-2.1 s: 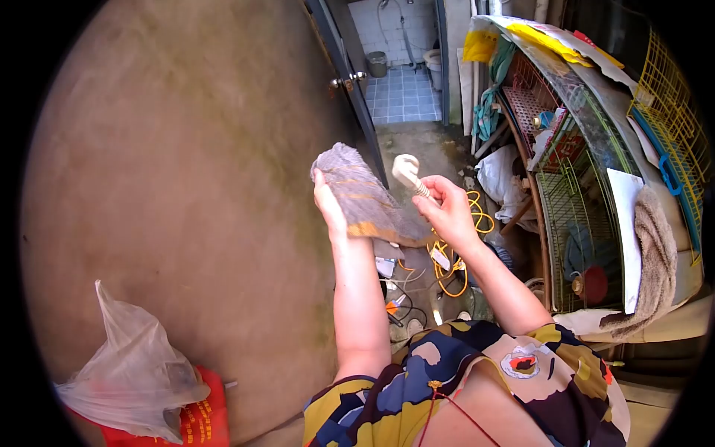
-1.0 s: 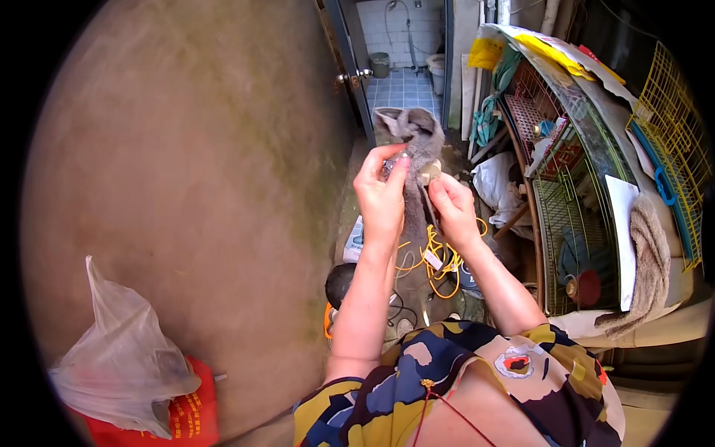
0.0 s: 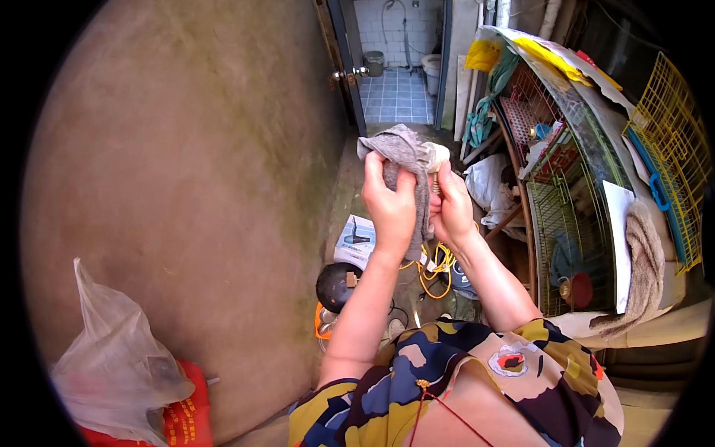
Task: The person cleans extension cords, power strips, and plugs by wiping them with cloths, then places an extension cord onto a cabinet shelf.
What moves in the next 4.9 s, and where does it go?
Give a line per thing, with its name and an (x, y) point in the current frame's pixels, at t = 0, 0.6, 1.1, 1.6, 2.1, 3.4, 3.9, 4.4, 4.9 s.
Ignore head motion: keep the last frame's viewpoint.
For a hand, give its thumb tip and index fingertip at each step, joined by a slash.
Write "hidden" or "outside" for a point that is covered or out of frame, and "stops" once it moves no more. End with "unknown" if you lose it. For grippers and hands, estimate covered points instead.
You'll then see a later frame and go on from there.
gray cloth with orange trim: (406, 162) (406, 193) (413, 222) (389, 159) (379, 242) (364, 224) (320, 254) (332, 220) (390, 204)
white extension cord with wood-backed socket: (436, 170) (402, 146) (430, 147) (401, 142) (428, 153) (411, 166) (389, 175) (361, 174) (399, 170)
left hand: (413, 165)/(403, 148) (425, 167)/(409, 144) (420, 203)/(412, 195) (385, 146)/(382, 124) (385, 230)/(378, 222) (358, 199)/(351, 194) (324, 256)/(315, 253) (321, 192)/(328, 194) (396, 205)/(385, 195)
right hand: (448, 160)/(427, 183) (409, 147)/(400, 124) (462, 12)/(447, 16) (386, 110)/(371, 107) unknown

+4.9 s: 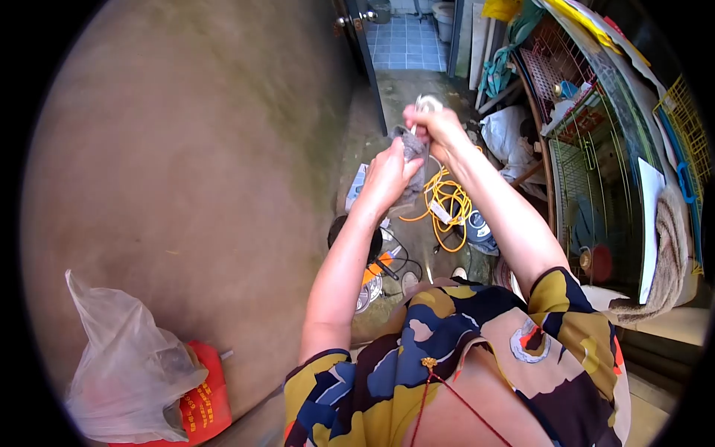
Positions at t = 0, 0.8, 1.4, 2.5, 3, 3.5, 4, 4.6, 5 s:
gray cloth with orange trim: (412, 159) (398, 165) (395, 168) (372, 158) (387, 175) (387, 177) (470, 163) (551, 191) (568, 181)
white extension cord with wood-backed socket: (422, 121) (439, 128) (424, 143) (427, 125) (422, 133) (419, 129) (527, 140) (567, 151) (564, 139)
left hand: (419, 160)/(406, 148) (383, 154)/(402, 136) (401, 133)/(410, 127) (345, 134)/(351, 121) (388, 151)/(385, 127) (368, 117)/(389, 115) (456, 91)/(459, 88) (549, 182)/(545, 171) (559, 189)/(569, 174)
right hand: (405, 113)/(409, 114) (450, 50)/(446, 49) (423, 139)/(409, 116) (436, 102)/(437, 101) (430, 115)/(426, 113) (439, 129)/(443, 113) (547, 136)/(540, 140) (575, 160)/(575, 144) (566, 155)/(588, 136)

